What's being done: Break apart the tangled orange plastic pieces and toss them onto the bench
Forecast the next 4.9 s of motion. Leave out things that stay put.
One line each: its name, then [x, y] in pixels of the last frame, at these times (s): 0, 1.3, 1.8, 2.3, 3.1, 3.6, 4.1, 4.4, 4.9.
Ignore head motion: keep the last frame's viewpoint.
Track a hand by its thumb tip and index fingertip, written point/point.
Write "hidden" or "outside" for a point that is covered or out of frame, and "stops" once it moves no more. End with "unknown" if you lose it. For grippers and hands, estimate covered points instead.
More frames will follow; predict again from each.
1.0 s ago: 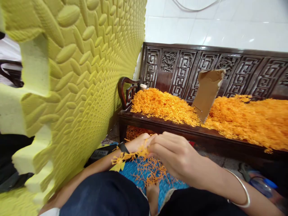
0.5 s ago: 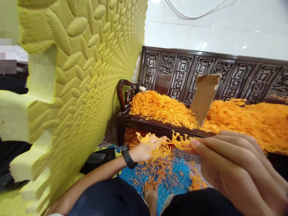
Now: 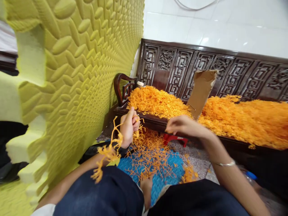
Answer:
tangled orange plastic branch bunch: [113, 146] [110, 151] [123, 156] [117, 139] [112, 137] [116, 143] [129, 132] [131, 136] [132, 140]
small orange plastic sprig: hidden hidden hidden hidden hidden hidden hidden [141, 149] [130, 157]
right hand: [169, 134]/[170, 134] [120, 148]/[123, 149] [110, 203]/[115, 198] [146, 200]/outside [133, 139]/[127, 135] [118, 141]/[122, 134] [137, 133]/[140, 137] [138, 141]/[139, 138] [133, 153]/[137, 156]

